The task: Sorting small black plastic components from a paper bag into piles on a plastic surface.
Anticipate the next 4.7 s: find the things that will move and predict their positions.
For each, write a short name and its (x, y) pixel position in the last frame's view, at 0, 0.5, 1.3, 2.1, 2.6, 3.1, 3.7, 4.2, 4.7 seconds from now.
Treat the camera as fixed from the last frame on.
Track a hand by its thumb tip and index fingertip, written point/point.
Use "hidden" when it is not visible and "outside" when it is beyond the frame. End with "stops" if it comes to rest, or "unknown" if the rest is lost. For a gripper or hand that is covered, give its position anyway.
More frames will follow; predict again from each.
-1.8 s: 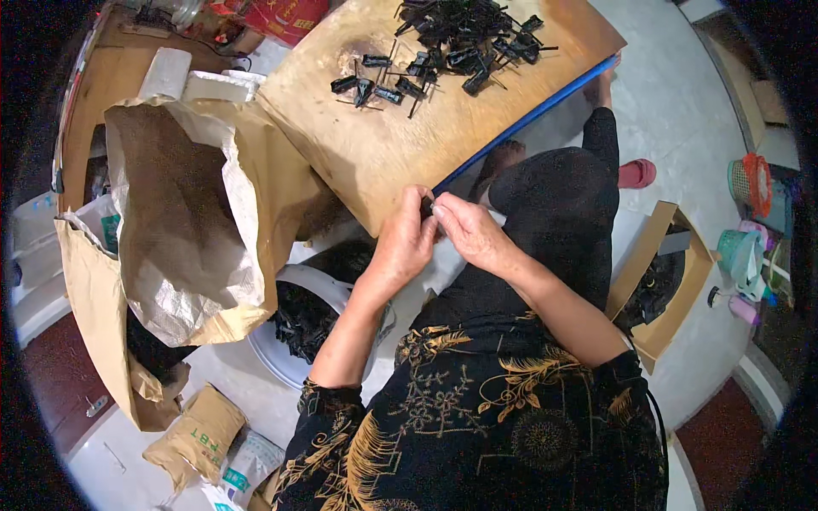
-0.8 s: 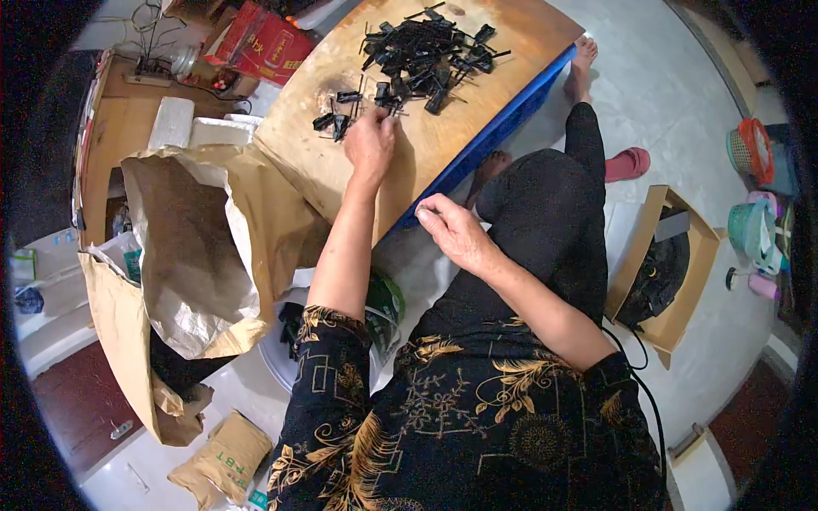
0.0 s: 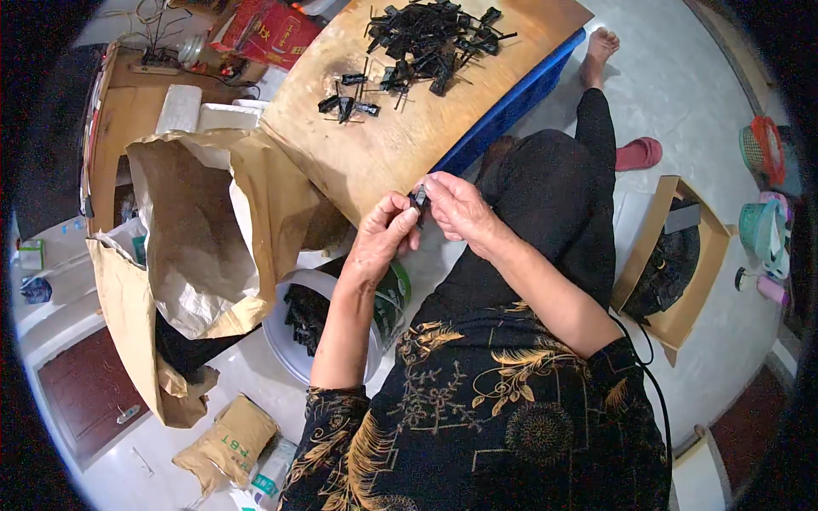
small black plastic component: (417, 199) (411, 196) (410, 195) (387, 183) (419, 207) (406, 205) (400, 206) (396, 203) hidden
left hand: (417, 213)/(413, 214) (414, 207)/(408, 187) (416, 201)/(416, 182) (374, 190)/(367, 169) (411, 208)/(409, 181) (416, 221)/(409, 190) (414, 218)/(405, 195) (407, 211)/(399, 197) (342, 283)/(333, 271)
right hand: (428, 180)/(419, 194) (423, 190)/(415, 190) (419, 199)/(416, 192) (408, 193)/(408, 198) (422, 203)/(426, 202) (414, 207)/(419, 215) (415, 208)/(419, 216) (411, 205)/(415, 208) (403, 218)/(407, 217)

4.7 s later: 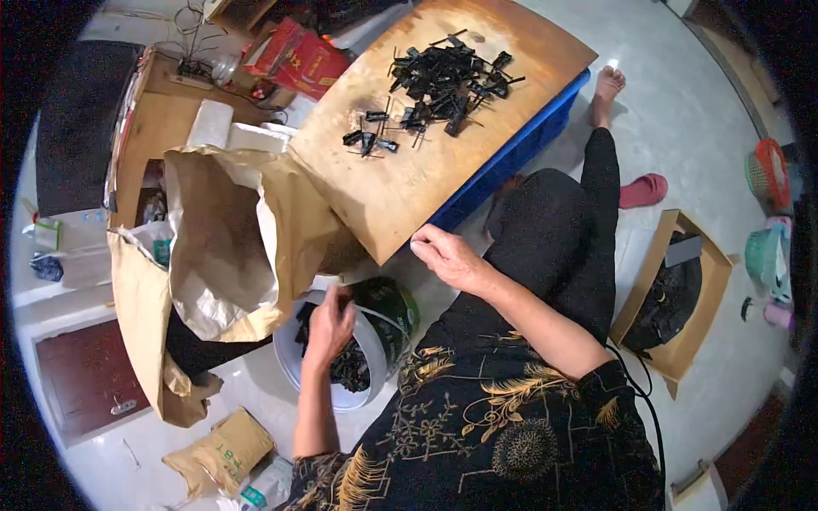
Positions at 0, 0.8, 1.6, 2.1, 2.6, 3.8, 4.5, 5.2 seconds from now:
small black plastic component: (368, 142) (367, 151) (372, 167) (367, 165) (361, 163) (412, 256) (416, 237) (413, 239)
small black plastic component: (387, 146) (387, 146) (391, 165) (383, 167) (376, 168) stops
left hand: (354, 305)/(346, 293) (366, 166)/(368, 149) (365, 165)/(365, 162) (393, 156)/(382, 155) (345, 148)/(344, 150) (405, 251)/(400, 238) (426, 257)/(417, 224) (425, 248)/(414, 223)
right hand: (414, 248)/(417, 248) (426, 241)/(430, 243) (430, 235)/(432, 234) (421, 235)/(427, 237) (410, 225)/(414, 217) (408, 236)/(410, 248) (402, 243)/(400, 235) (437, 233)/(430, 237)

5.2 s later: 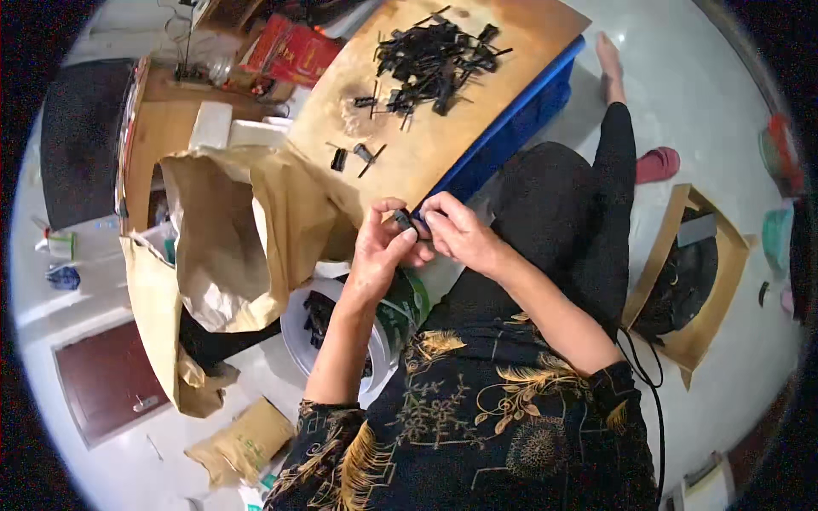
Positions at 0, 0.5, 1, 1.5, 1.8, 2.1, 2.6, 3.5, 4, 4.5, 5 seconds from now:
small black plastic component: (403, 221) (408, 222) (407, 218) (394, 193) (402, 203) (421, 222) (419, 215) (425, 208) hidden hidden hidden
small black plastic component: (364, 153) (364, 153) (364, 153) (364, 153) (364, 153) (364, 153) (364, 153) (364, 153) (370, 153) (432, 190) (434, 211)
left hand: (415, 229)/(404, 204) (422, 233)/(411, 213) (422, 228)/(408, 209) (402, 203)/(395, 180) (395, 205)/(401, 182) (415, 223)/(426, 196) (422, 231)/(421, 203) (426, 216)/(426, 193) (375, 157)/(368, 151) (421, 199)/(418, 206) (436, 224)/(427, 215)
right hand: (429, 214)/(423, 218) (423, 225)/(423, 229) (421, 220)/(424, 220) (427, 200)/(426, 203) (429, 210)/(424, 212) (428, 209)/(422, 210) (425, 210)/(420, 209) (430, 209)/(429, 211) (430, 206)/(424, 204) (450, 180)/(436, 189) (441, 192)/(428, 204)

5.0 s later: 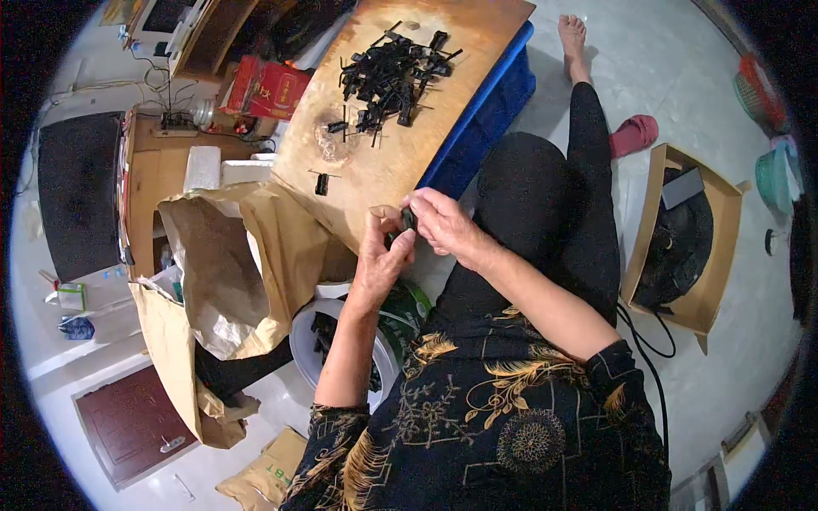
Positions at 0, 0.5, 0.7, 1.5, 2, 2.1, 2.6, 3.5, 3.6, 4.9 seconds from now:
small black plastic component: (408, 218) (385, 221) (386, 221) (363, 206) (395, 223) (395, 226) (397, 212) (396, 211) (395, 212) hidden
left hand: (412, 231)/(404, 224) (401, 230)/(389, 210) (404, 230)/(392, 212) (363, 213)/(362, 191) (387, 224)/(393, 203) (389, 225)/(397, 206) (400, 228)/(395, 207) (401, 224)/(393, 203) (400, 225)/(392, 205) (325, 170)/(318, 173)
right hand: (413, 200)/(404, 214) (402, 220)/(405, 225) (403, 222)/(407, 227) (400, 211)/(395, 211) (401, 219)/(396, 217) (401, 217)/(398, 217) (407, 210)/(400, 214) (403, 215)/(398, 211) stops

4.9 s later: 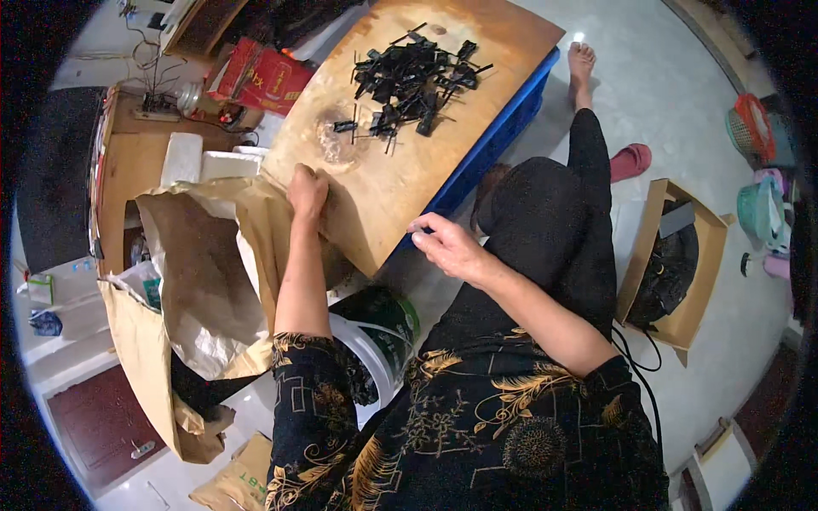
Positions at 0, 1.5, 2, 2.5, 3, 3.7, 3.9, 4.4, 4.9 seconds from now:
small black plastic component: hidden (407, 232) (408, 233) (415, 229) (401, 210) (428, 246) (420, 247) (405, 234) (407, 228)
left hand: (321, 172)/(312, 174) (416, 241)/(406, 217) (411, 245)/(405, 222) (412, 245)/(409, 222) (404, 225)/(391, 197) (419, 253)/(416, 220) (429, 260)/(421, 223) (420, 243)/(414, 223) (418, 240)/(411, 221)
right hand: (414, 237)/(409, 231) (417, 221)/(412, 237) (417, 240)/(409, 233) (417, 239)/(413, 227) (424, 224)/(424, 221) (429, 236)/(430, 239) (420, 241)/(423, 245) (419, 235)/(418, 240) (423, 232)/(424, 237)

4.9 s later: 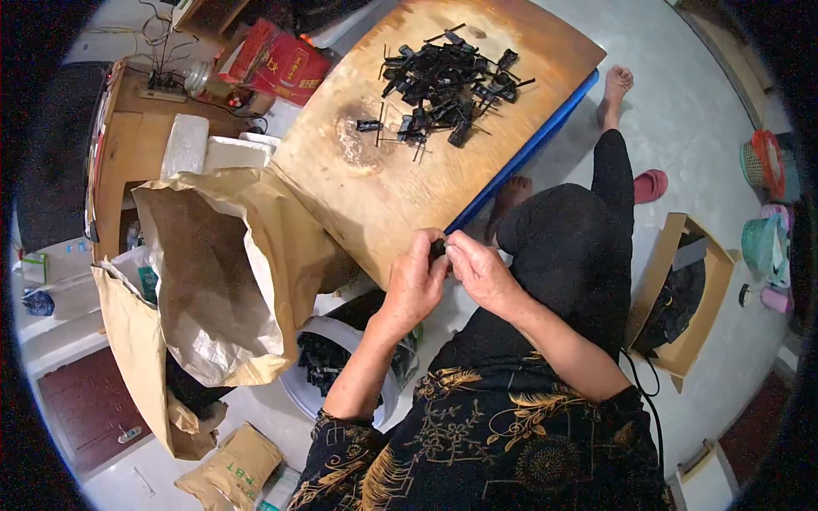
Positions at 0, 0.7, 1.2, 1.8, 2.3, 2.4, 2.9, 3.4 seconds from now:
small black plastic component: (368, 125) (376, 119) (417, 193) (467, 275) (455, 264) (452, 260) (456, 249) (439, 242)
left hand: (444, 258)/(439, 239) (375, 116)/(370, 113) (404, 206)/(411, 209) (467, 289)/(463, 285) (455, 277)/(443, 243) (451, 274)/(441, 241) (451, 265)/(449, 236) (440, 253)/(427, 222)
right hand: (450, 250)/(450, 255) (446, 257)/(443, 250) (471, 232)/(456, 239) (463, 255)/(449, 262) (468, 257)/(452, 264) (463, 260)/(450, 260) (455, 254)/(447, 248) (459, 250)/(452, 241)

